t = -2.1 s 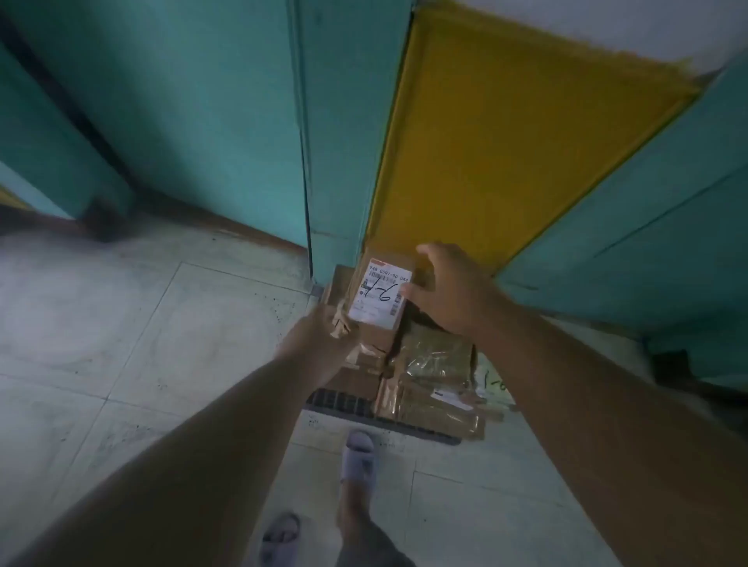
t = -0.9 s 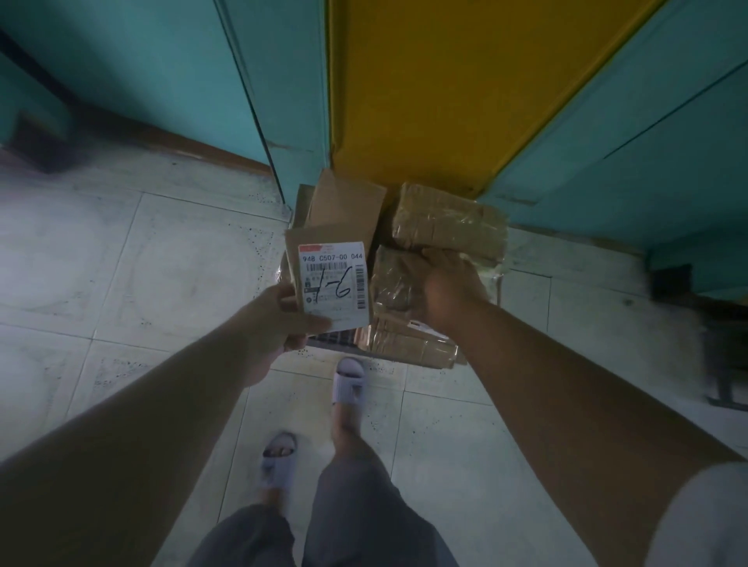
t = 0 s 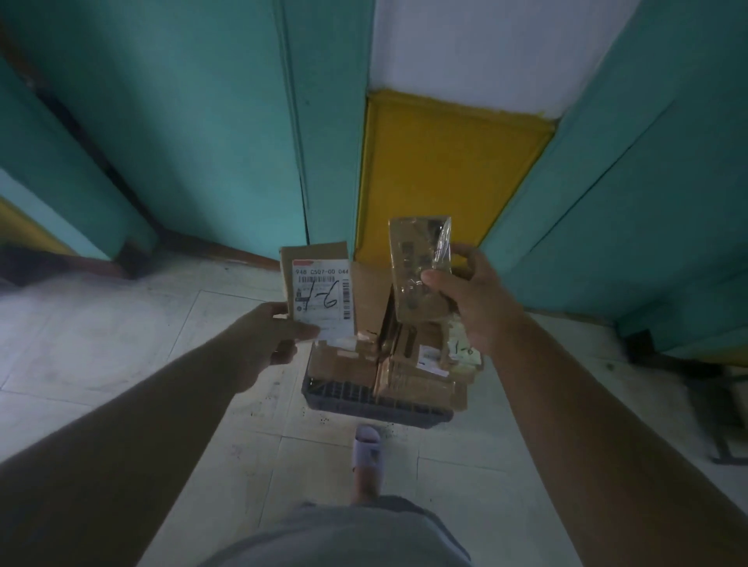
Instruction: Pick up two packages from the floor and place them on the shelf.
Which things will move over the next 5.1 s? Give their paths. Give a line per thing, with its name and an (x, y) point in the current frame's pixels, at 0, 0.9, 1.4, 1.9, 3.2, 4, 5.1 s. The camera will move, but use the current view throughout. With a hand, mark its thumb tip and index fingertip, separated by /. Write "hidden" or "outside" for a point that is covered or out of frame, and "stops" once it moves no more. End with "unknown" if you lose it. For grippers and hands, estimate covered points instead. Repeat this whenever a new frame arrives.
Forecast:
small cardboard box with white barcode label marked 1-6: (319, 292) (514, 434) outside outside outside hidden outside
tape-wrapped box with red-edged sticker marked 1-7: (421, 269) outside outside outside outside hidden hidden
left hand: (315, 340)/(318, 327) (502, 512)/(491, 450) outside outside outside unknown
right hand: (420, 278)/(436, 251) outside outside outside outside unknown

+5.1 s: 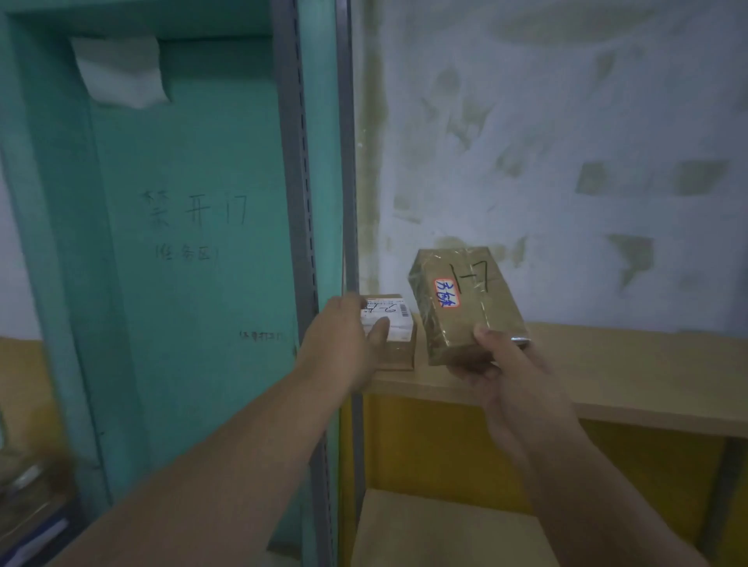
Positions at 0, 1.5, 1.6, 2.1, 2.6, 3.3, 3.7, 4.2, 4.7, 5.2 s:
tape-wrapped box with red-edged sticker marked 1-7: (466, 304) (392, 564) (386, 566) outside outside stops
left hand: (383, 314)/(363, 298) outside outside outside outside outside outside outside outside outside
right hand: (477, 327)/(476, 310) outside/(411, 551) outside/(405, 551) outside/(395, 566) outside outside outside outside outside outside

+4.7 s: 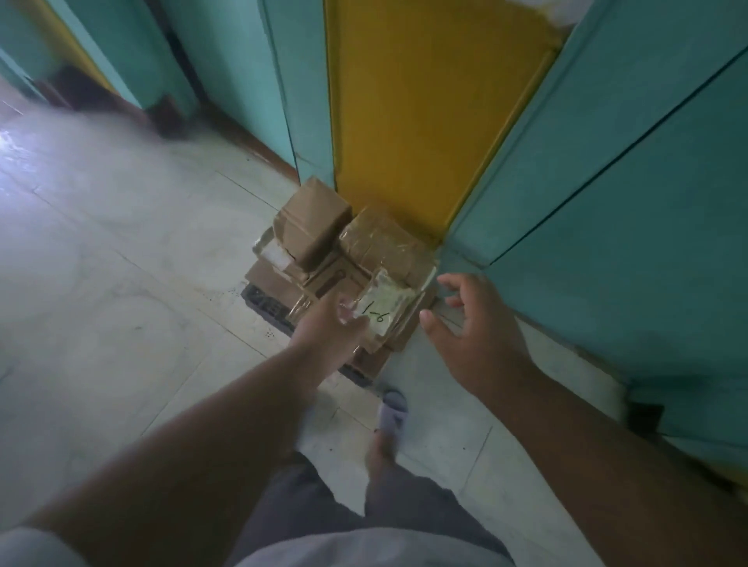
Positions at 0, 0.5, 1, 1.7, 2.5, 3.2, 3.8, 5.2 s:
small taped parcel with pale green label marked 1-6: (381, 306) (384, 305) (305, 308) (298, 338) (285, 325) (385, 386) outside outside
flat cardboard box with barcode sticker marked 1-7: (338, 283) (338, 283) (338, 283) (355, 302) (351, 299) (564, 430) outside hidden
left hand: (366, 314)/(354, 298) (376, 304)/(367, 303) (293, 313)/(300, 307) (282, 343)/(289, 340) (272, 326)/(281, 326) (364, 395)/(379, 389) outside outside
right hand: (423, 314)/(437, 281) (406, 308)/(410, 300) (358, 321)/(370, 301) (372, 346)/(370, 307) (359, 310)/(386, 312) (549, 529)/(586, 515) outside unknown

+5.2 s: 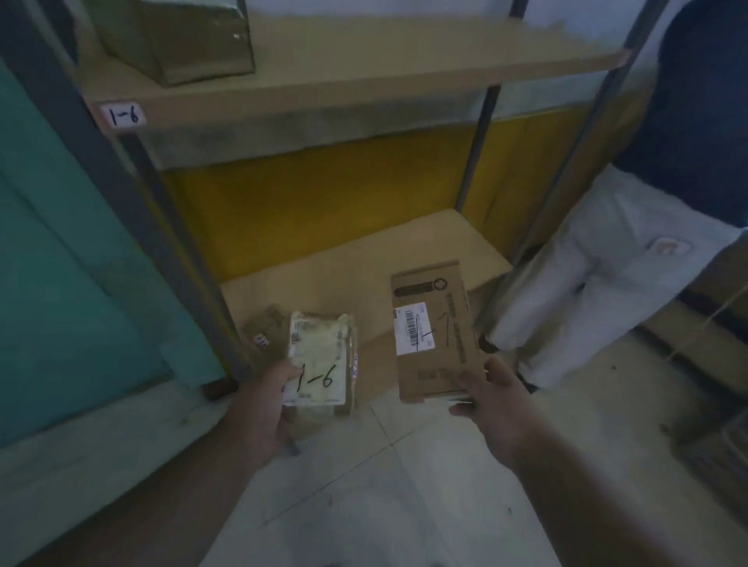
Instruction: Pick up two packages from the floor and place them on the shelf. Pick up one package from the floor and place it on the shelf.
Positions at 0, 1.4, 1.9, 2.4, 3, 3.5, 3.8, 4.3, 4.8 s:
small taped parcel with pale green label marked 1-6: (320, 364) (309, 362) (371, 303) (443, 31) outside (291, 19) outside hidden hidden
flat cardboard box with barcode sticker marked 1-7: (435, 332) (321, 309) (320, 300) (319, 290) (319, 290) (319, 290) (319, 290) hidden hidden
left hand: (301, 371)/(316, 368) (306, 361)/(300, 358) (375, 312)/(357, 309) (516, 108)/(343, 27) outside outside outside unknown
right hand: (457, 374)/(454, 362) (340, 312)/(351, 314) (383, 280)/(371, 249) outside outside outside outside unknown

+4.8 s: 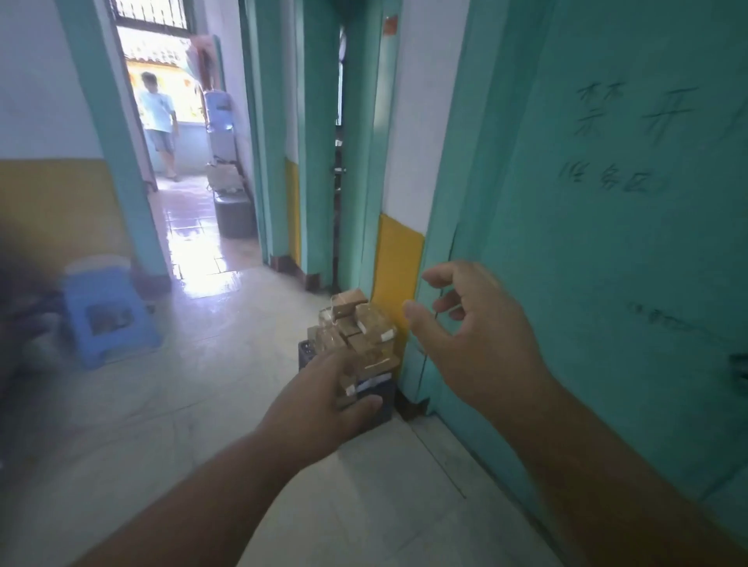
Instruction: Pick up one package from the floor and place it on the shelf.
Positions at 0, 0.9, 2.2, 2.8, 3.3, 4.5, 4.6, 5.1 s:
large tape-wrapped brown parcel marked 1-6: (374, 321) (374, 321) (371, 312) (351, 260) (369, 246) (367, 326) (358, 361) outside
left hand: (381, 397)/(372, 358) (351, 278)/(351, 275) (366, 299)/(364, 309) (345, 245)/(346, 256) (355, 247)/(359, 257) (324, 298)/(373, 296) (334, 327)/(372, 316) outside
right hand: (407, 301)/(417, 277) (371, 237)/(380, 234) (383, 305)/(385, 303) (341, 266)/(367, 257) (360, 228)/(363, 243) (379, 293)/(399, 294) (370, 323)/(385, 323) outside

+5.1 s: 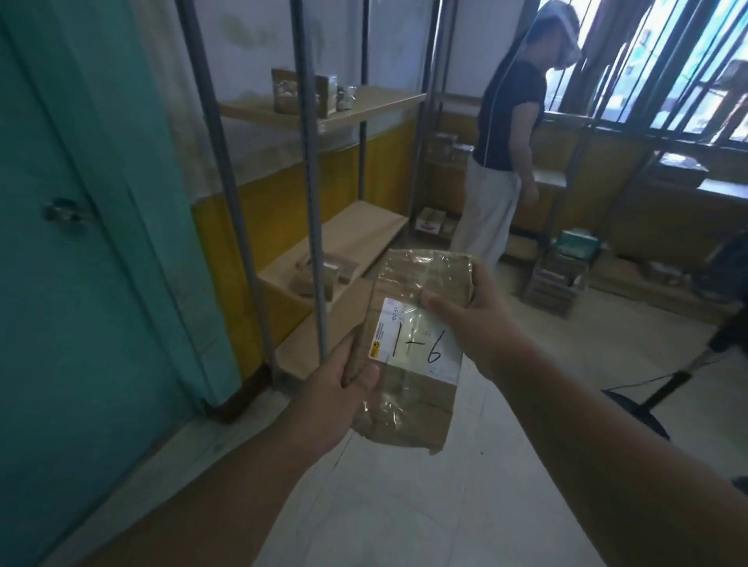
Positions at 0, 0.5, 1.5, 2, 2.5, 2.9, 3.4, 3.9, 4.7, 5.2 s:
large tape-wrapped brown parcel marked 1-6: (411, 348) (523, 198) (439, 68) (389, 57) (360, 67) (352, 84) (386, 82) hidden hidden hidden
left hand: (379, 360)/(381, 318) (510, 208)/(509, 177) (446, 86)/(437, 56) (414, 72)/(390, 51) (381, 74)/(362, 50) (365, 76)/(347, 61) (381, 79)/(375, 70) (410, 194)/(403, 187) outside unknown
right hand: (422, 298)/(440, 267) (541, 151)/(562, 128) (446, 39)/(454, 5) (377, 36)/(371, 13) (348, 47)/(326, 47) (335, 67)/(327, 72) (380, 48)/(370, 29) (444, 98)/(421, 71) unknown

